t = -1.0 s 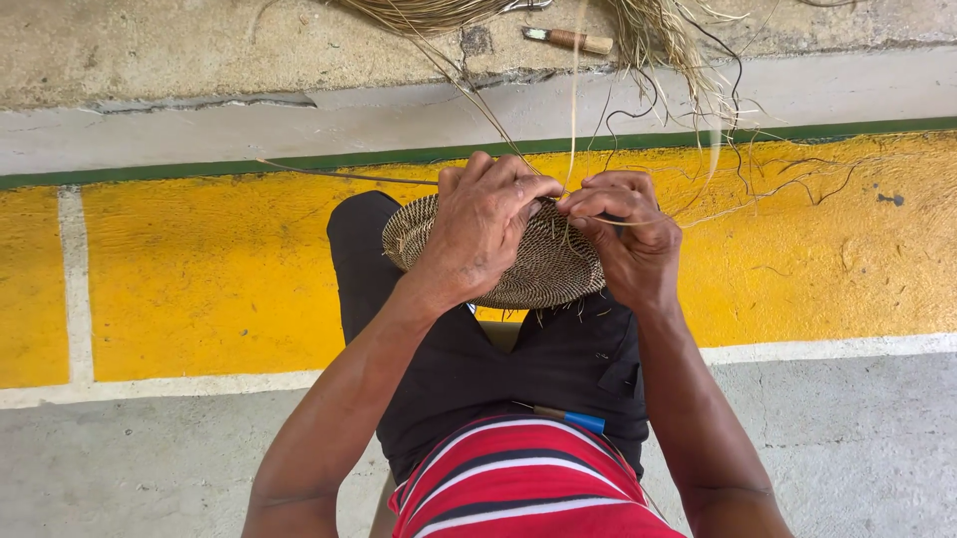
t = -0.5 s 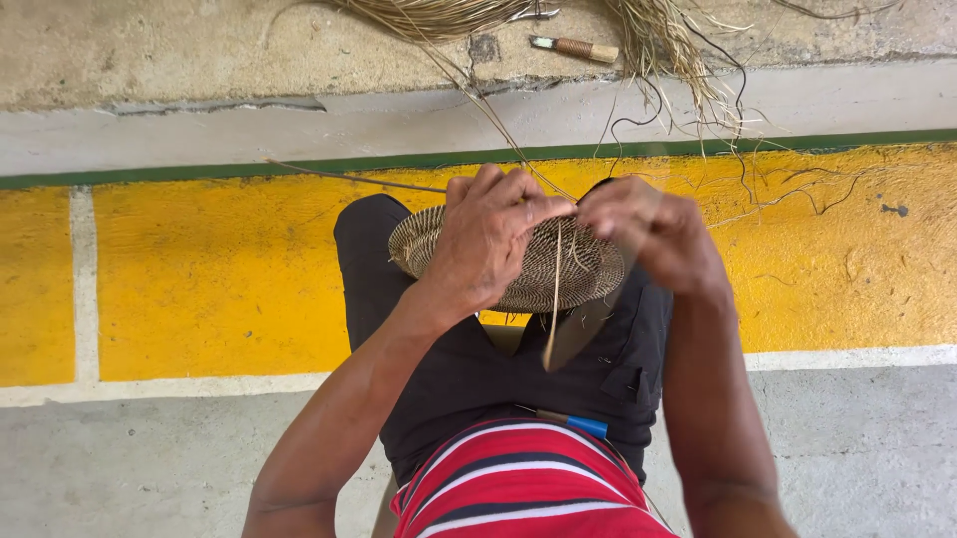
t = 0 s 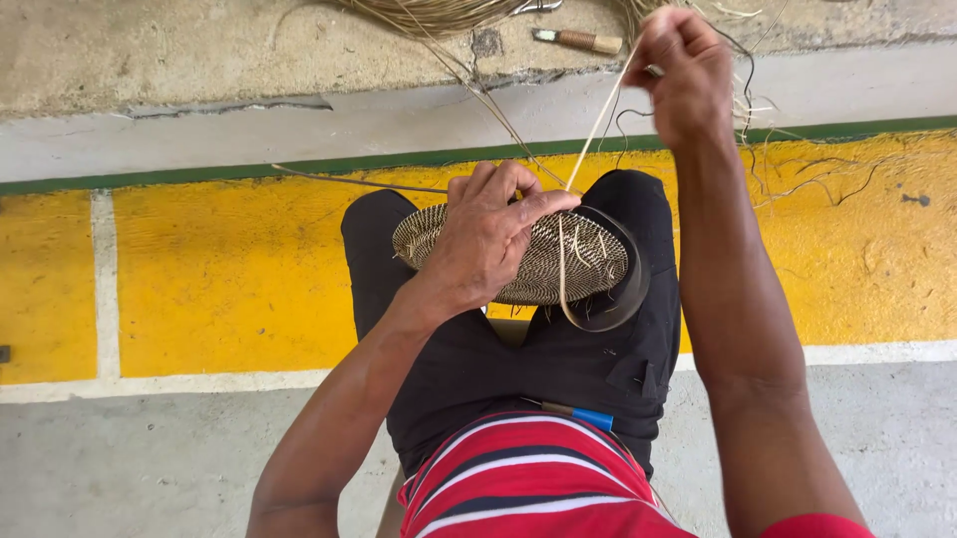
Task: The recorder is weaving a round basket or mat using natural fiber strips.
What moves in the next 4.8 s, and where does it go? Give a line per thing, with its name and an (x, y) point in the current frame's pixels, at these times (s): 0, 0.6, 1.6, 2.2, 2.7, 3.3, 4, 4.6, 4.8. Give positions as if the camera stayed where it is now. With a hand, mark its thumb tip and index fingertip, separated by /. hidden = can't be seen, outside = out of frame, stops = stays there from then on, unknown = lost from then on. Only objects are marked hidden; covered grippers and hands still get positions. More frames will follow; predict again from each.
round woven basket: (516, 256) (518, 261) (534, 250) (542, 249) (526, 254) (523, 260) (517, 260) (529, 262) (532, 264)
pale fiber weaving strip: (589, 142) (649, 201) (562, 129) (580, 152) (592, 148) (562, 160) (568, 147) (549, 268) (573, 293)
left hand: (529, 229)/(575, 204) (547, 220)/(552, 207) (551, 217)/(576, 202) (559, 225)/(584, 211) (544, 199)/(557, 192) (547, 190)/(553, 203) (537, 221)/(558, 206) (542, 233)/(571, 216) (543, 231)/(570, 216)
right hand: (641, 42)/(637, 62) (601, 159)/(590, 149) outside/(579, 5) outside/(589, 13) outside (667, 265)/(635, 262) (574, 223)/(584, 218) (569, 210)/(555, 203) (594, 151)/(586, 154)

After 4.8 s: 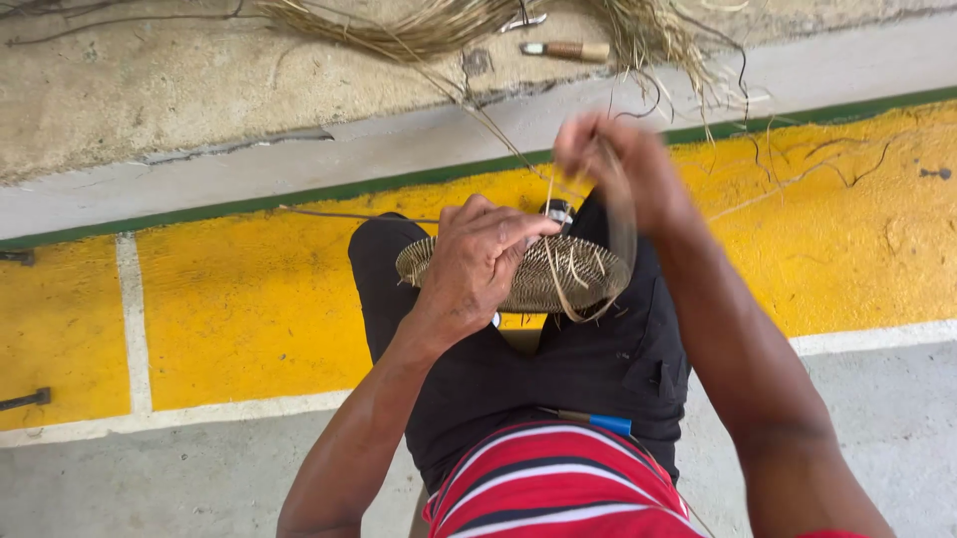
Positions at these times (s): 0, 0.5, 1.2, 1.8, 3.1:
pale fiber weaving strip: (565, 299) (578, 305) (605, 213) hidden (547, 166)
left hand: (529, 240)/(555, 223) (536, 239)/(561, 220) (543, 237)/(568, 221) (535, 215)/(541, 210) (517, 242)/(538, 220)
right hand: (576, 156)/(569, 159) (567, 196)/(560, 196) (576, 140)/(564, 147) unknown

